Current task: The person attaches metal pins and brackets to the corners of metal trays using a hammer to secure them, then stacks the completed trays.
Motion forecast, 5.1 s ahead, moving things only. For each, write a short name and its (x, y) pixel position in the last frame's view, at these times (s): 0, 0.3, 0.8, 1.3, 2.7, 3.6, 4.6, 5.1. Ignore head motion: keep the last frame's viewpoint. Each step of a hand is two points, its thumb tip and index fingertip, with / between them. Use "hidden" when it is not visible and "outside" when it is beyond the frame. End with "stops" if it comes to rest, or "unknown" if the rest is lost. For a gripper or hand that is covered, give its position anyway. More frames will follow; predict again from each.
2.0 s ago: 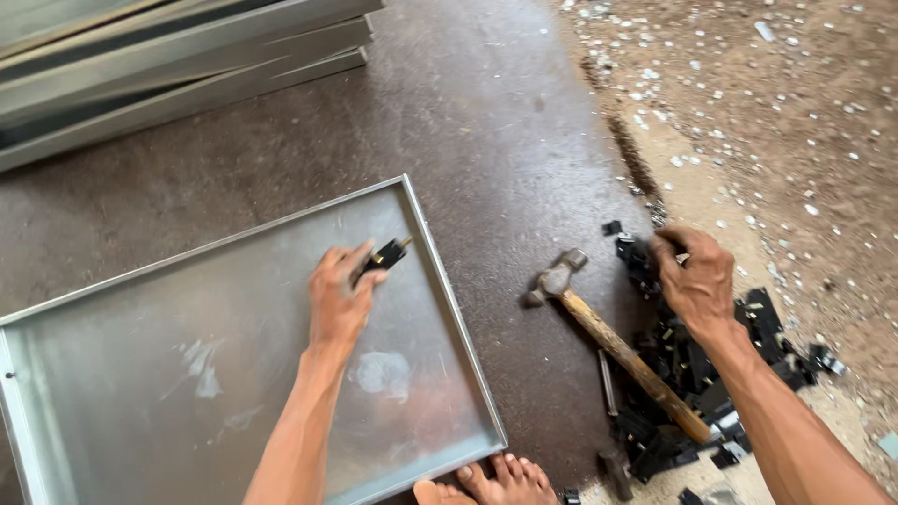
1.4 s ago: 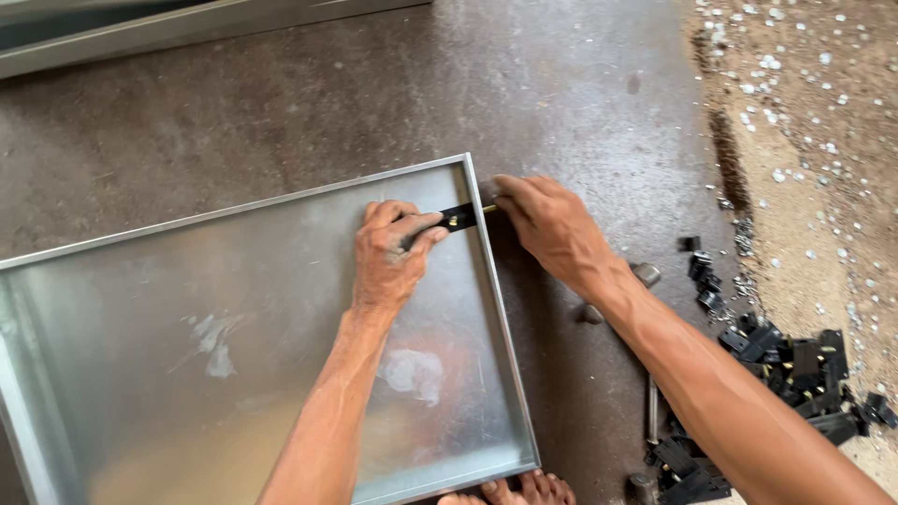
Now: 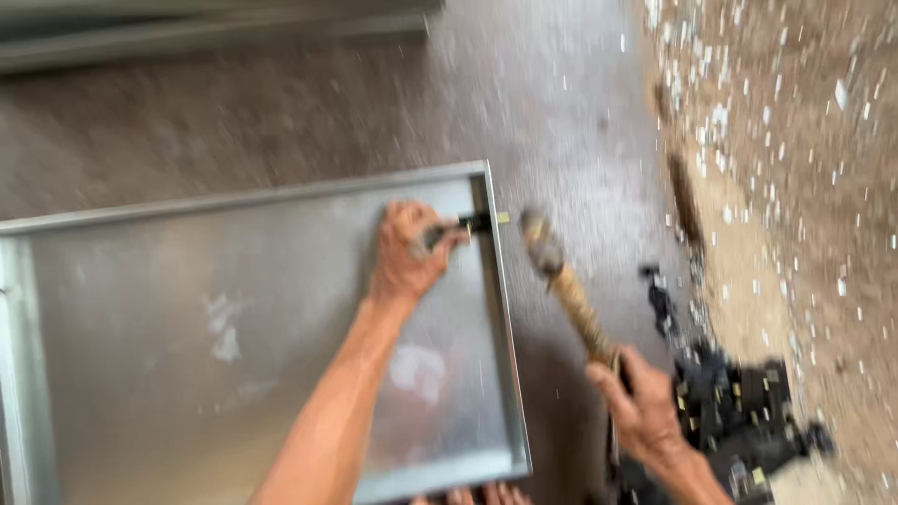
wooden-handled ball-peen hammer: (582, 316) (552, 294) (576, 275) (690, 305) (673, 302) (651, 348) outside (665, 428)
black latch with brass pin: (470, 224) (461, 227) (473, 220) (496, 218) stops
thin steel punch: (613, 442) (613, 442) (613, 442) hidden (554, 232) (724, 354) stops
thick dark cylindrical punch: (610, 495) (610, 495) (610, 495) (610, 495) (610, 495) (480, 202) (503, 197) (586, 314)
left hand: (467, 238)/(453, 225) (465, 233)/(452, 229) (456, 225)/(451, 218) (590, 385)/(602, 382) (494, 210)/(507, 203) (498, 209)/(492, 197) (488, 190)/(494, 167) (529, 267)/(538, 240)
right hand: (590, 361)/(596, 347) (567, 333)/(572, 350) (583, 308)/(588, 340) (692, 350)/(676, 384) (682, 350)/(679, 386) (660, 380)/(666, 422) (675, 324)/(648, 326) (673, 441)/(694, 427)

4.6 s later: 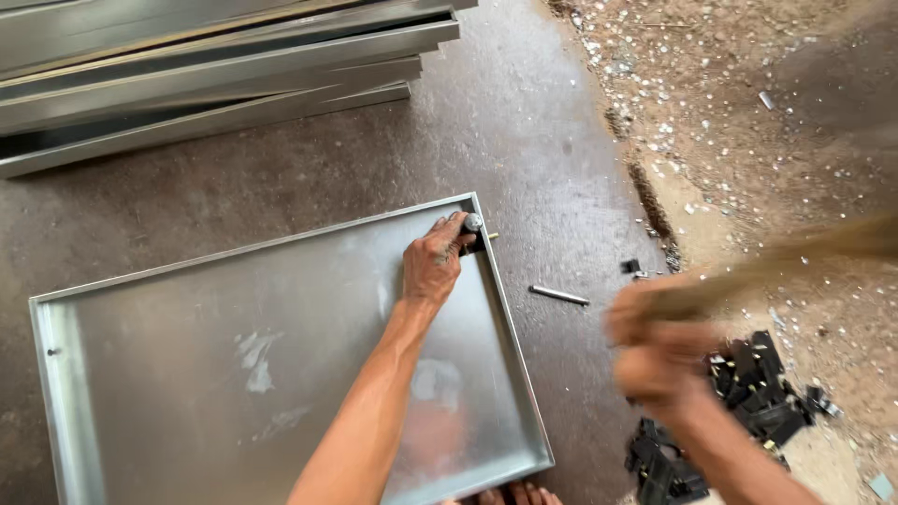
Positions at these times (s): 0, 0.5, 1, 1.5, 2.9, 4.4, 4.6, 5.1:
wooden-handled ball-peen hammer: (758, 269) (648, 404) (641, 421) (641, 421) (641, 421) (535, 333) (531, 315) (533, 309)
black latch with brass pin: (471, 244) (471, 244) (470, 227) (451, 238) (451, 238) (451, 238) (460, 237) (463, 234)
thick dark cylindrical punch: (470, 227) (522, 304) (639, 221) stops
left hand: (464, 227)/(465, 207) (506, 285)/(509, 260) (455, 239)/(448, 225) (419, 470)/(406, 451) (411, 503)/(388, 498) (420, 205)/(395, 174) (446, 229)/(412, 174) (449, 239)/(409, 199)
right hand: (629, 308)/(613, 317) (671, 428)/(689, 412) (674, 284)/(674, 276) (678, 287)/(680, 286) (581, 266)/(583, 258) (566, 382)/(571, 379) (566, 364)/(565, 382) (565, 357)/(574, 389)

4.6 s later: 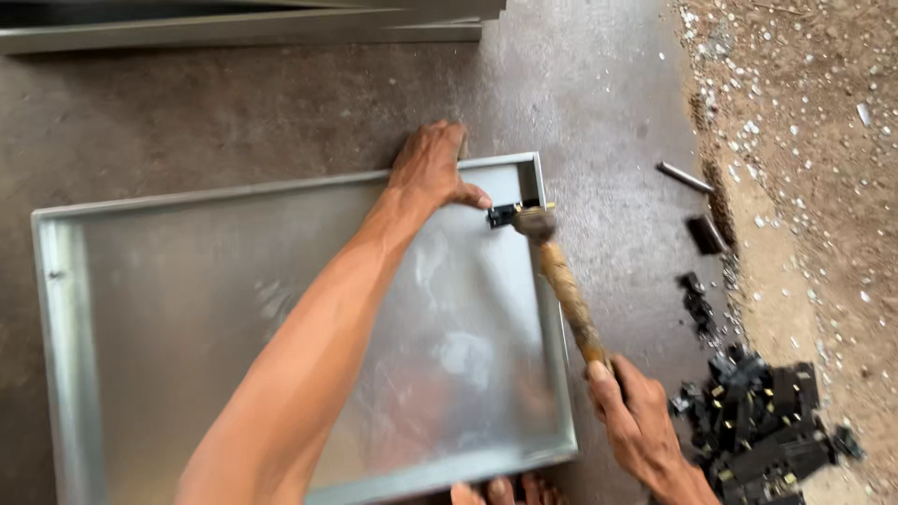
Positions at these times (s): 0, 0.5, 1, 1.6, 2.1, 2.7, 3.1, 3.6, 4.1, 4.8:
wooden-handled ball-peen hammer: (575, 311) (578, 309) (556, 311) (619, 279) (577, 291) (598, 281) (656, 303) (621, 327) (596, 324) (593, 235)
black latch with brass pin: (511, 213) (514, 212) (512, 213) (508, 212) (507, 200) (506, 203) (506, 201) (516, 198) (495, 200) (508, 191)
left hand: (489, 202)/(464, 136) (491, 214)/(454, 162) (489, 206)/(455, 160) (485, 208)/(456, 128) (483, 201)/(458, 130) (480, 200)/(448, 113) (483, 196)/(451, 117) (518, 200)/(478, 155) (476, 210)/(458, 194) (493, 220)/(488, 183)
right hand: (597, 368)/(589, 386) (597, 361)/(598, 395) (583, 357)/(585, 389) (631, 344)/(609, 368) (591, 346)/(585, 381) (593, 343)/(590, 351) (659, 338)/(641, 318) (644, 391)/(656, 395) (617, 388)/(649, 360) (631, 249)/(612, 227)

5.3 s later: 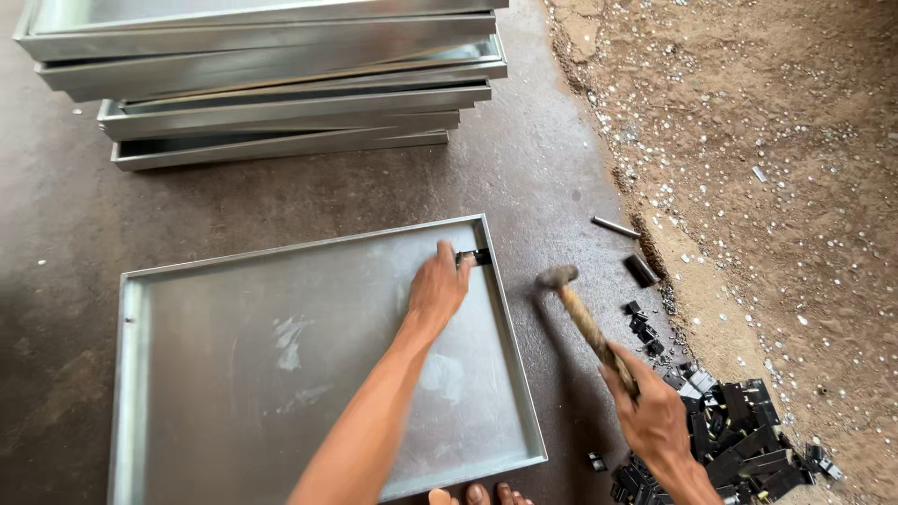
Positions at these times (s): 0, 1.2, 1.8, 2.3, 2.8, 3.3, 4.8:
shallow metal tray: (320, 365) (173, 353) (257, 339) stops
black latch with brass pin: (473, 258) outside (161, 482) stops
black latch with brass pin: hidden hidden hidden (537, 392) (375, 367) stops
left hand: (470, 263)/(446, 251) outside/(89, 448) (431, 429)/(409, 403) (520, 389)/(521, 382) (483, 364)/(483, 342) (589, 366)/(604, 366) (405, 402)/(380, 389)
right hand: (607, 369)/(617, 342) (405, 455)/(391, 458) (644, 387)/(666, 363) (604, 399)/(606, 382) (625, 305)/(614, 286) (649, 320)/(662, 314) (619, 330)/(621, 322)

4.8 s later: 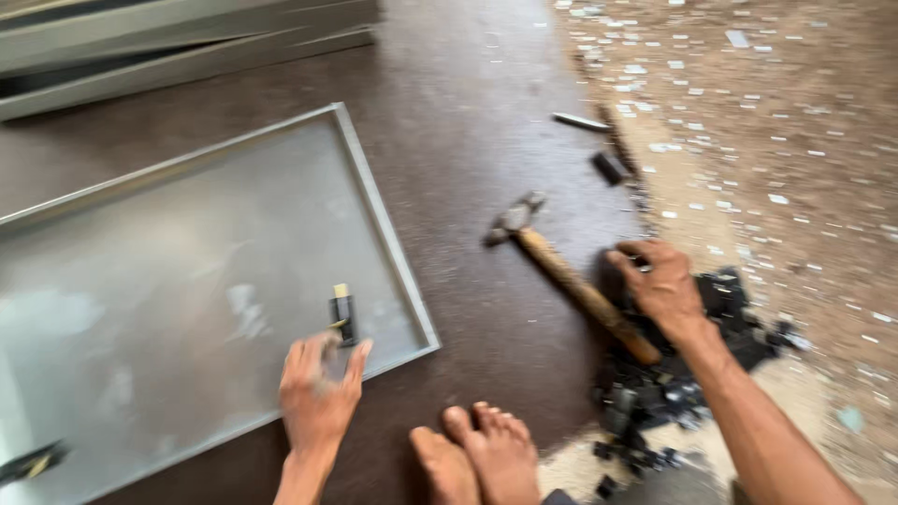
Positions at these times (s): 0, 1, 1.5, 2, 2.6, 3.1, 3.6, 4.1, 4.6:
shallow metal tray: (175, 309) (175, 309) (225, 299) (235, 293) stops
wooden-handled ball-peen hammer: (575, 288) (575, 288) (575, 288) (588, 284) (516, 342) (516, 313) (531, 324) (586, 356) (585, 341)
black latch with brass pin: (342, 318) (416, 309) (443, 295) (444, 295) (442, 296) (441, 286) stops
thin steel punch: (581, 122) (581, 122) (581, 122) (581, 122) (581, 122) (581, 122) (581, 122) (601, 124) (403, 245)
left hand: (374, 345)/(345, 333) (407, 326)/(399, 302) (428, 308)/(422, 296) (443, 304)/(423, 300) (431, 308)/(427, 302) (433, 305)/(427, 300) (430, 309)/(432, 292) (580, 130)/(595, 118) (430, 240)/(428, 230)
right hand: (610, 255)/(613, 247) (452, 295)/(447, 284) (457, 307)/(466, 299) (597, 318)/(625, 299) (532, 373)/(545, 396) (534, 359)/(548, 383) (555, 366)/(559, 381) (605, 390)/(602, 391) (608, 378)/(606, 403)

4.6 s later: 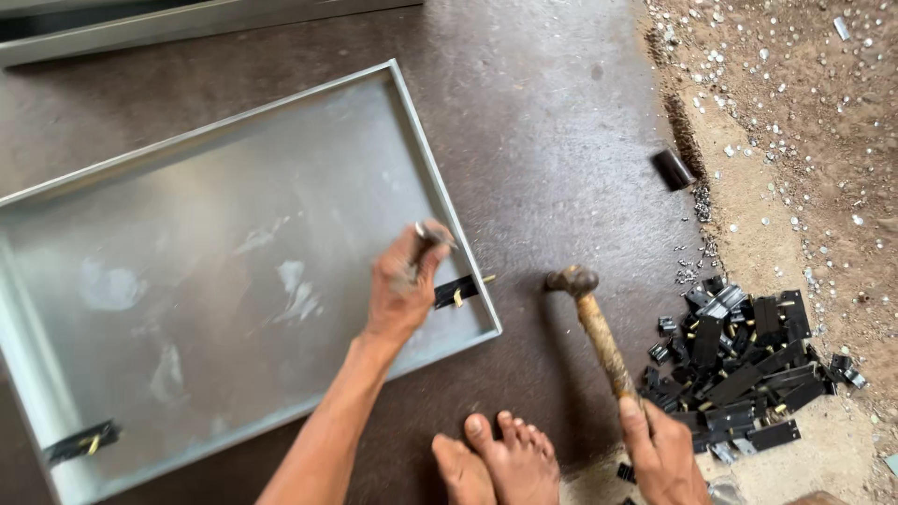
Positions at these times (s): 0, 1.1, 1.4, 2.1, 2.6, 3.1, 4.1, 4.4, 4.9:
wooden-handled ball-peen hammer: (606, 351) (547, 354) (612, 337) (624, 352) (582, 362) (618, 348) (557, 338) (603, 344) (622, 365)
thin steel punch: (420, 247) (455, 294) (509, 261) (583, 306) stops
thick dark cylindrical punch: (672, 170) (672, 170) (672, 170) (533, 163) (452, 275) (461, 265) (448, 263) (615, 400) (615, 400)
left hand: (450, 241)/(448, 229) (457, 281)/(469, 263) (494, 269)/(488, 260) (545, 183)/(547, 163) (437, 267)/(454, 239) (450, 272)/(461, 251) (451, 261)/(461, 241) (463, 323)/(462, 295) (427, 326)/(415, 301)
right hand: (631, 399)/(625, 423) (592, 400)/(603, 411) (629, 386)/(640, 411) (646, 404)/(644, 409) (599, 405)/(606, 431) (601, 406)/(596, 418) (575, 387)/(583, 405) (623, 390)/(647, 396) (452, 440)/(460, 406)

